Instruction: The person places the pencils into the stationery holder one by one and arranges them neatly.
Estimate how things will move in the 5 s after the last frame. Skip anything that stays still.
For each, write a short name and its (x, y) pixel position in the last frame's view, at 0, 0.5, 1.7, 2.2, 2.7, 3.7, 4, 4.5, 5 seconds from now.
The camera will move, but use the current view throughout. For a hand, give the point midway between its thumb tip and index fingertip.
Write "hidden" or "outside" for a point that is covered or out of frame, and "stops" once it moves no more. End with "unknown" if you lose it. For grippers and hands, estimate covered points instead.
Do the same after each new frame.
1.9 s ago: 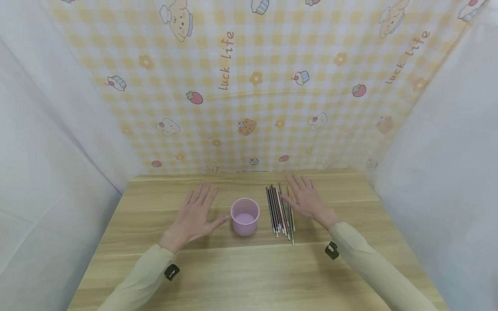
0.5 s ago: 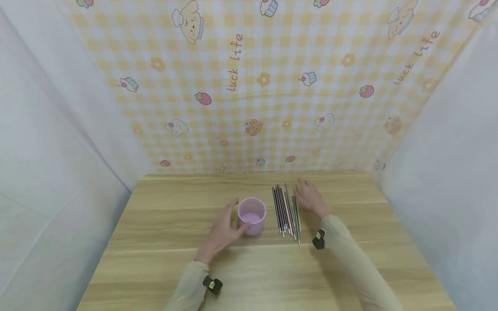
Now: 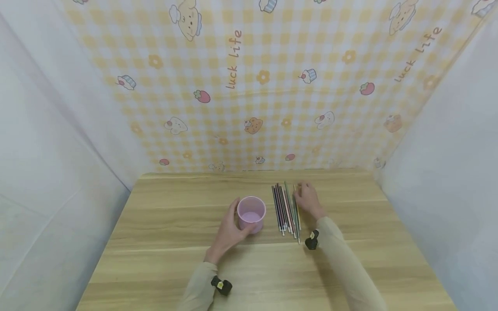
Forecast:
yellow pencil: (297, 208) (299, 207) (302, 202) (300, 192) (292, 179) (255, 186) (251, 193) (250, 201) (253, 201)
right hand: (295, 188) (294, 191) (300, 183) (301, 172) (295, 159) (254, 163) (248, 172) (243, 184) (249, 181)

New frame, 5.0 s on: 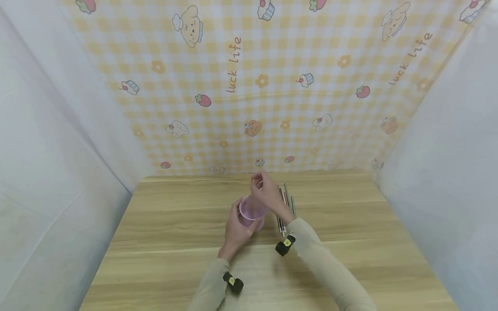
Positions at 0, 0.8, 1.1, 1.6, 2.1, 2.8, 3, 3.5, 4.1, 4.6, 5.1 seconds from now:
green pencil: (294, 212) (294, 212) (294, 212) (294, 212) (294, 212) (296, 220) (297, 220) (301, 218) (300, 210) (298, 203) (294, 195)
right hand: (249, 182) (271, 167) (279, 168) (289, 177) (292, 190) (293, 202) (293, 204) (293, 202) (292, 188) (291, 181) (290, 171)

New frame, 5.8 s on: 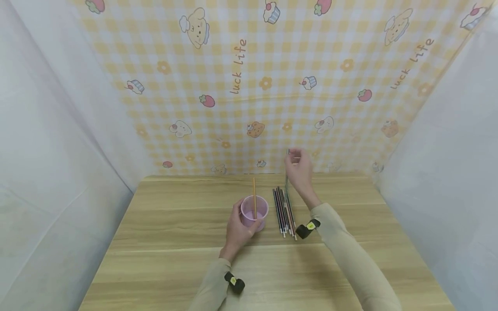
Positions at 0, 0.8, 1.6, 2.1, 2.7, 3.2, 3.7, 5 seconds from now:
green pencil: (287, 179) (265, 180) (259, 194) (257, 199) stops
right hand: (286, 154) (266, 157) (257, 175) (257, 180) (274, 171) (283, 171) (286, 181) (289, 196)

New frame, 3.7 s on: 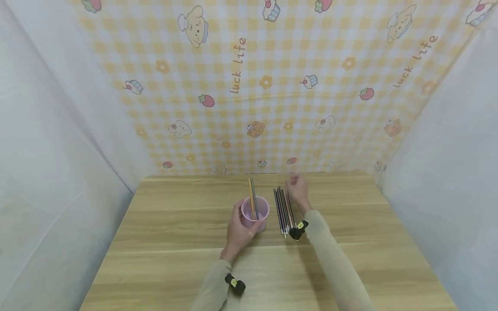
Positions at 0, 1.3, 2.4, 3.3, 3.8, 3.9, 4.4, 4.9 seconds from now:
green pencil: (291, 207) (294, 206) (291, 192) (280, 181) (267, 176) (265, 178) (261, 189) (257, 195)
right hand: (287, 181) (289, 196) (290, 174) (278, 162) (266, 158) (263, 160) (256, 173) (254, 180)

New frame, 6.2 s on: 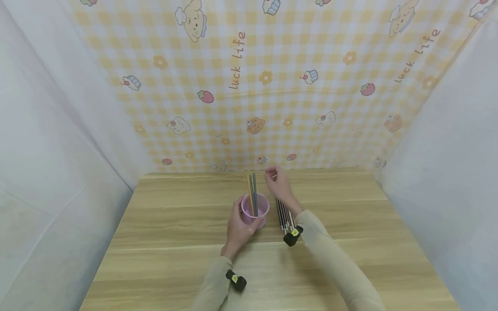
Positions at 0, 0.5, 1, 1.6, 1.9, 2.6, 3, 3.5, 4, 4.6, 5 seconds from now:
dark red pencil: (292, 213) (292, 213) (292, 213) (292, 213) (293, 213) (295, 214) (298, 214) (296, 208) (291, 199) (286, 188) (280, 180)
right hand: (263, 174) (276, 173) (284, 178) (287, 189) (288, 193) (288, 198) (288, 194) (287, 186) (284, 176) (281, 166) (280, 159)

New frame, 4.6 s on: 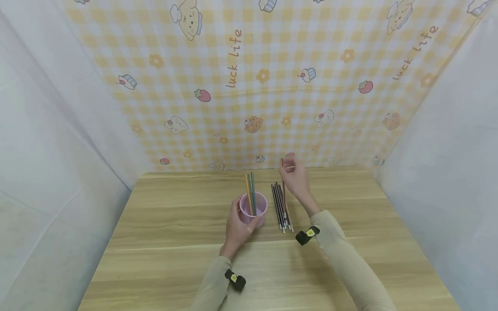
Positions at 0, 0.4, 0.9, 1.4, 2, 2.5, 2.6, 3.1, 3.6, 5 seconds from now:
dark red pencil: (284, 187) (278, 180) (269, 176) (260, 188) (256, 193) stops
right hand: (279, 165) (277, 158) (271, 156) (259, 167) (252, 178) (261, 176) (263, 175) (274, 175) (279, 181) (284, 193)

